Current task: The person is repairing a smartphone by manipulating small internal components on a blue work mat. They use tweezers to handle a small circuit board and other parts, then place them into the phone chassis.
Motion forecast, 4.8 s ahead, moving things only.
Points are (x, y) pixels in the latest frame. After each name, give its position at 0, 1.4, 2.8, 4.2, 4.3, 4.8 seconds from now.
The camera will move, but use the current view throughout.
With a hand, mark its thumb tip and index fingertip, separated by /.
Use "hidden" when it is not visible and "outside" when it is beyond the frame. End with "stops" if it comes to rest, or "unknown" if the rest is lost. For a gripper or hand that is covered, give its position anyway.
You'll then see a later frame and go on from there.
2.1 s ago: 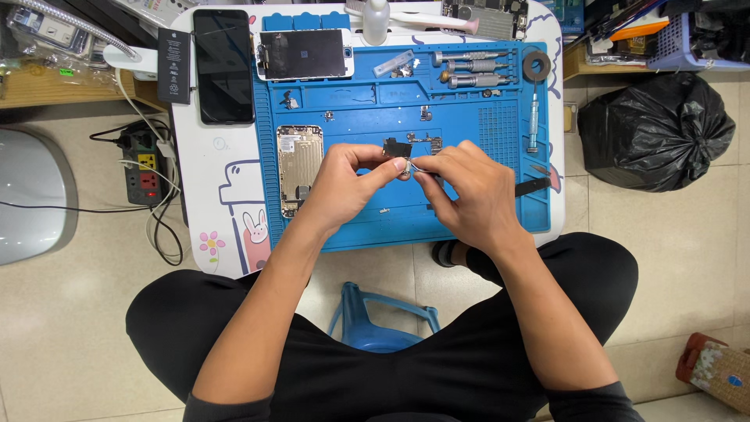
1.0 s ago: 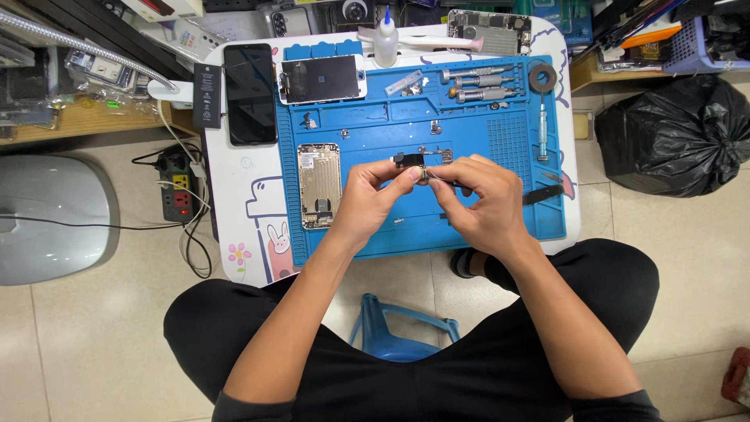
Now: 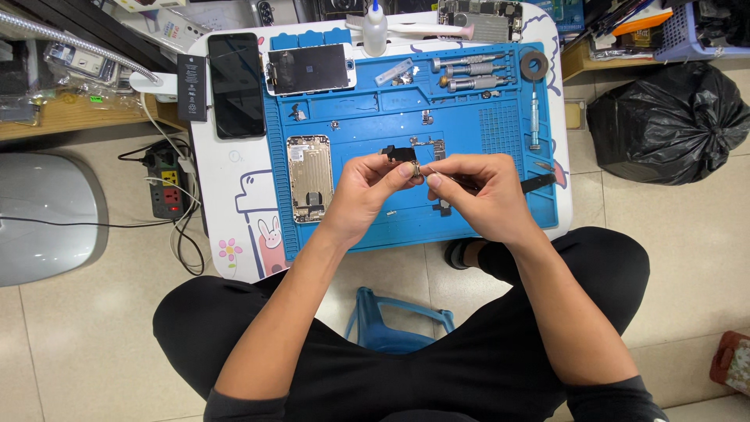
right hand: (431, 179)/(417, 176) (425, 175)/(411, 175) (427, 171)/(414, 176) (422, 165)/(411, 169) stops

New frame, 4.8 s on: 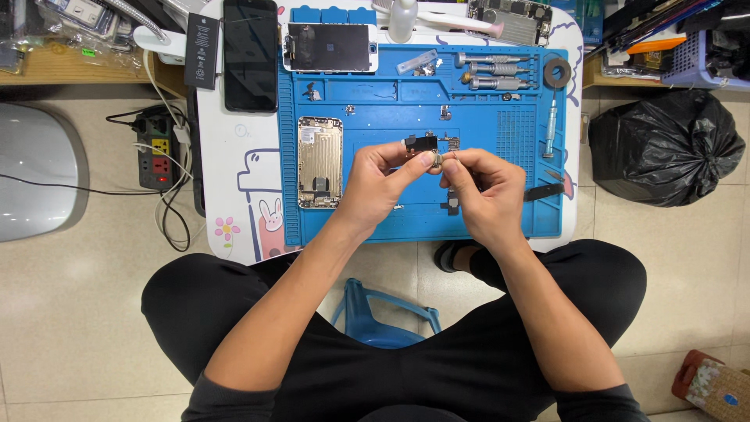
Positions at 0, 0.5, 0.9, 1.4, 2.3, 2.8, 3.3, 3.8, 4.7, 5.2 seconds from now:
small black and gold flex circuit assembly: (425, 147) (428, 148) (429, 146) (449, 144) (436, 140) (432, 139) (426, 143) (426, 145) (424, 150) (423, 150)
black tweezers with silver tips: (473, 177) (472, 175) (483, 179) (499, 185) (487, 177) (481, 173) hidden hidden hidden hidden
right hand: (444, 159)/(435, 162) (444, 162)/(435, 163) (450, 155)/(438, 154) (470, 152)/(470, 150) (476, 150)/(452, 130) (450, 158)/(442, 147) (447, 157)/(437, 155) stops

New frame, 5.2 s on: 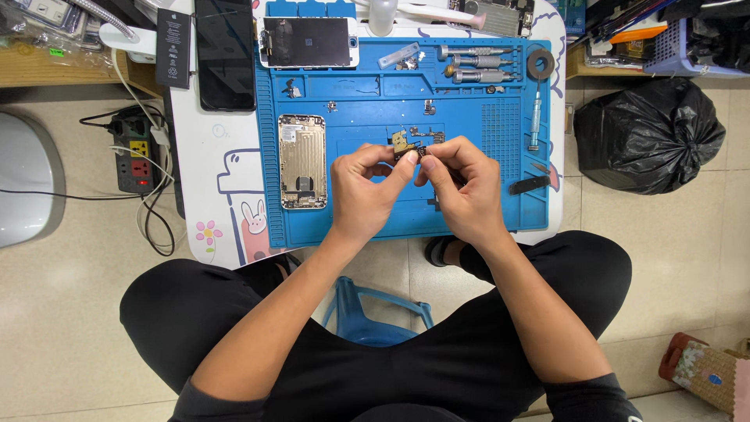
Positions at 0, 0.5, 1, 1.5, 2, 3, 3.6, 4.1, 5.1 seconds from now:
black tweezers with silver tips: hidden hidden hidden hidden hidden hidden hidden (436, 155) (445, 167)
left hand: (420, 154)/(415, 154) (418, 157)/(413, 157) (419, 156)/(419, 156) (418, 157)/(418, 154) (419, 158)/(417, 155) (407, 146)/(414, 152) (406, 149)/(405, 161) (406, 153)/(405, 165) (406, 159)/(405, 165)
right hand: (426, 155)/(419, 154) (424, 155)/(422, 156) (425, 155)/(425, 156) (428, 154)/(425, 155) (425, 156)/(423, 156) (460, 140)/(434, 140) (479, 137)/(438, 135) (437, 153)/(426, 139) (425, 158)/(420, 153)

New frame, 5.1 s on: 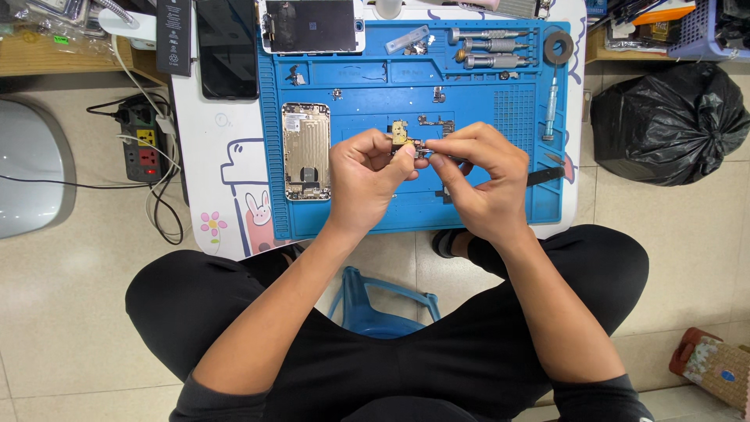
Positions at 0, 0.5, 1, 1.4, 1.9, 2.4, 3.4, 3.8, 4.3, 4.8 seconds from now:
left hand: (414, 151)/(412, 158) (413, 152)/(412, 158) (419, 148)/(420, 151) (426, 149)/(427, 144) (423, 148)/(425, 141) (422, 145)/(428, 145) (413, 137)/(420, 132) (413, 139)/(420, 136) stops

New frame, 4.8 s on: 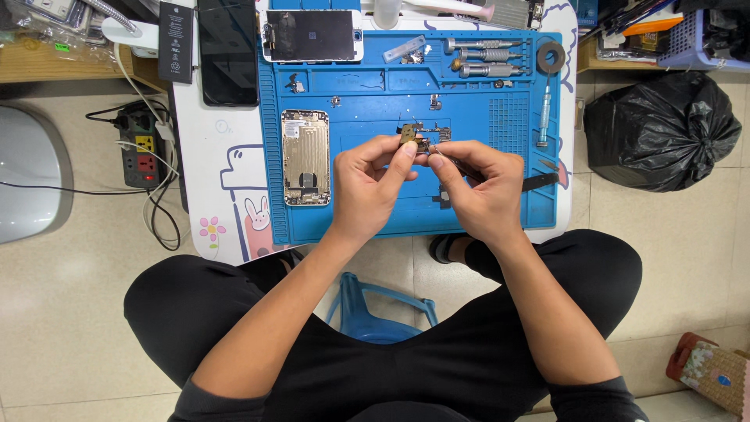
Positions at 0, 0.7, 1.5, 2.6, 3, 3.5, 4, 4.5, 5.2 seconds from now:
small black and gold flex circuit assembly: (414, 137) (410, 136) (440, 125) (402, 132) (407, 132) (406, 130) (410, 133) stops
black tweezers with silver tips: (464, 168) (445, 164) (489, 158) (466, 161) (460, 167) (463, 168) (462, 170) (469, 166) (465, 171)
left hand: (415, 147)/(421, 142) (412, 137)/(422, 138) (375, 115)/(382, 134) (411, 137)/(419, 134) (411, 140)/(420, 137) (411, 141)/(419, 136) (413, 142)/(421, 139) (413, 140)/(419, 138) (415, 146)/(421, 141)
right hand: (431, 152)/(424, 150) (427, 153)/(425, 145) (459, 140)/(456, 139) (443, 150)/(435, 145) (437, 156)/(425, 156) (437, 156)/(426, 158) (435, 159)/(425, 162) (446, 153)/(429, 142) (438, 157)/(418, 147)

